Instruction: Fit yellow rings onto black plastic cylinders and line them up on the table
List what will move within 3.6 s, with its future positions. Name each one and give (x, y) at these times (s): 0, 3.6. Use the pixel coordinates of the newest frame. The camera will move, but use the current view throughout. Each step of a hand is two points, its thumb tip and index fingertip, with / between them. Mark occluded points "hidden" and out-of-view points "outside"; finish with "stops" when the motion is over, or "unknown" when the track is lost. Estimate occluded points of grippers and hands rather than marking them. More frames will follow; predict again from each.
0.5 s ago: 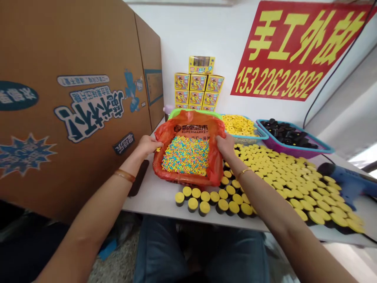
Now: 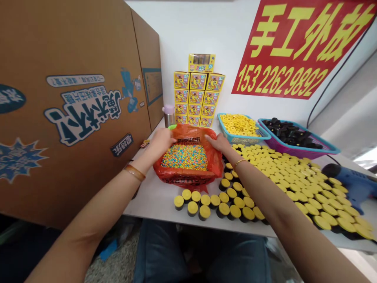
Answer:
basket lined with red bag: (187, 156) (201, 143)
left hand: (176, 142)/(173, 144) (305, 131)/(300, 129)
right hand: (209, 137)/(214, 138) (296, 128)/(297, 127)

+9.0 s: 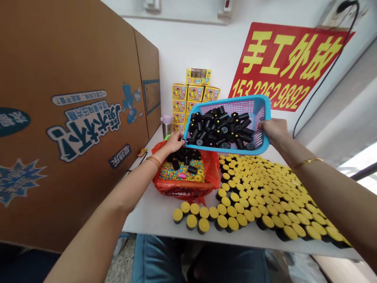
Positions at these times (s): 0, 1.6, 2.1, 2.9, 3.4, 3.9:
purple basket with blue rim: (227, 126) (232, 124) hidden hidden (236, 124) hidden
bunch of black plastic cylinders: (203, 135) (204, 135) (201, 134) (184, 154) stops
left hand: (183, 140)/(183, 135) (209, 146)/(209, 129) (210, 142)/(215, 135) (177, 140)/(180, 137) (169, 136)/(167, 132) (221, 148)/(223, 138)

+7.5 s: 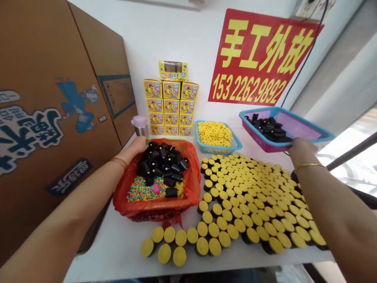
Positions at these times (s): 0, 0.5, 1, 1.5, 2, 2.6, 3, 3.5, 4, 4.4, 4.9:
small pink scoop: (156, 189) (156, 189) (156, 189) (156, 189) (163, 185) (157, 176) (165, 183) (178, 185) (180, 188) (172, 195) (156, 197)
black plastic cylinder: hidden hidden hidden hidden hidden hidden hidden (171, 183) (161, 170) (151, 170) (145, 164)
left hand: (149, 147)/(149, 145) (155, 140)/(154, 144) (161, 140)/(160, 145) (166, 184)/(167, 186) (165, 188)/(169, 187) (161, 172)/(163, 169) (175, 184)/(173, 171) (181, 198)/(180, 181) (164, 167)/(166, 168) (148, 158)/(154, 165) (151, 165)/(146, 160)

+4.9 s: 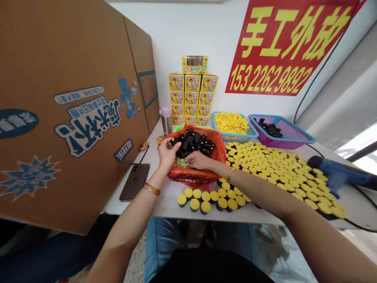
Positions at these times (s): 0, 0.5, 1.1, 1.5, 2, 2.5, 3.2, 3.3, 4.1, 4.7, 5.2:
small pink scoop: (187, 164) (193, 148) (192, 148) (197, 165) stops
black plastic cylinder: (175, 142) (183, 153) (184, 154) (182, 152) (189, 151) (192, 155) (190, 155) (190, 155) (193, 153) (196, 155) (167, 192)
yellow plastic ring: hidden hidden hidden (203, 166) (195, 150) (195, 153) (195, 152) (194, 152) (195, 148) (198, 152) (168, 189)
left hand: (180, 143)/(175, 139) (193, 161)/(191, 152) (191, 161)/(189, 153) (189, 157)/(187, 150) (197, 158)/(192, 143) (197, 157)/(195, 152) (194, 157)/(197, 149) (195, 157)/(197, 149) (198, 154)/(197, 143) (200, 157)/(197, 137) (172, 193)/(171, 184)
right hand: (189, 166)/(187, 167) (193, 151)/(188, 150) (192, 151)/(189, 151) (208, 166)/(204, 166) (194, 148)/(196, 147) (195, 148)/(198, 151) (191, 155)/(194, 154) (191, 155)/(193, 153) (196, 142)/(193, 157) (195, 147)/(188, 152) (206, 155)/(206, 156)

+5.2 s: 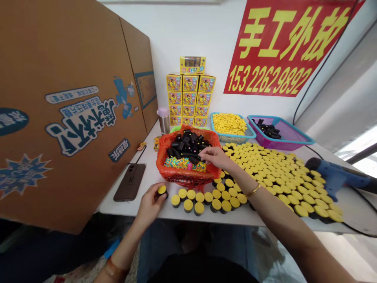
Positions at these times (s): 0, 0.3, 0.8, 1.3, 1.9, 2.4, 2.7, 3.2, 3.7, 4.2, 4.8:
small pink scoop: (190, 166) (190, 165) (191, 162) (194, 164) (187, 164) (194, 149) (191, 153) (197, 151) (200, 166) (201, 165) (202, 163)
black plastic cylinder: (161, 193) (172, 193) stops
yellow plastic ring: (162, 189) (172, 191) stops
black plastic cylinder: hidden hidden (178, 151) (177, 151) (177, 146) (185, 153) (186, 155) (184, 153) (182, 151) (184, 153) (192, 151)
left hand: (166, 194)/(166, 185) (163, 189)/(168, 183) (181, 155)/(179, 154) (179, 156)/(177, 155) (176, 143)/(179, 144) (194, 159)/(191, 151) (195, 161)/(191, 157) (193, 158)/(191, 151) (190, 153)/(188, 146) (191, 156)/(191, 148) (198, 157)/(196, 147)
right hand: (200, 156)/(201, 157) (192, 167)/(188, 163) (190, 167)/(190, 167) (196, 170)/(190, 171) (187, 169)/(186, 171) (193, 154)/(193, 150) (193, 151)/(189, 153) (198, 154)/(194, 153) (203, 168)/(199, 165) (205, 164)/(203, 165) (204, 141)/(202, 140)

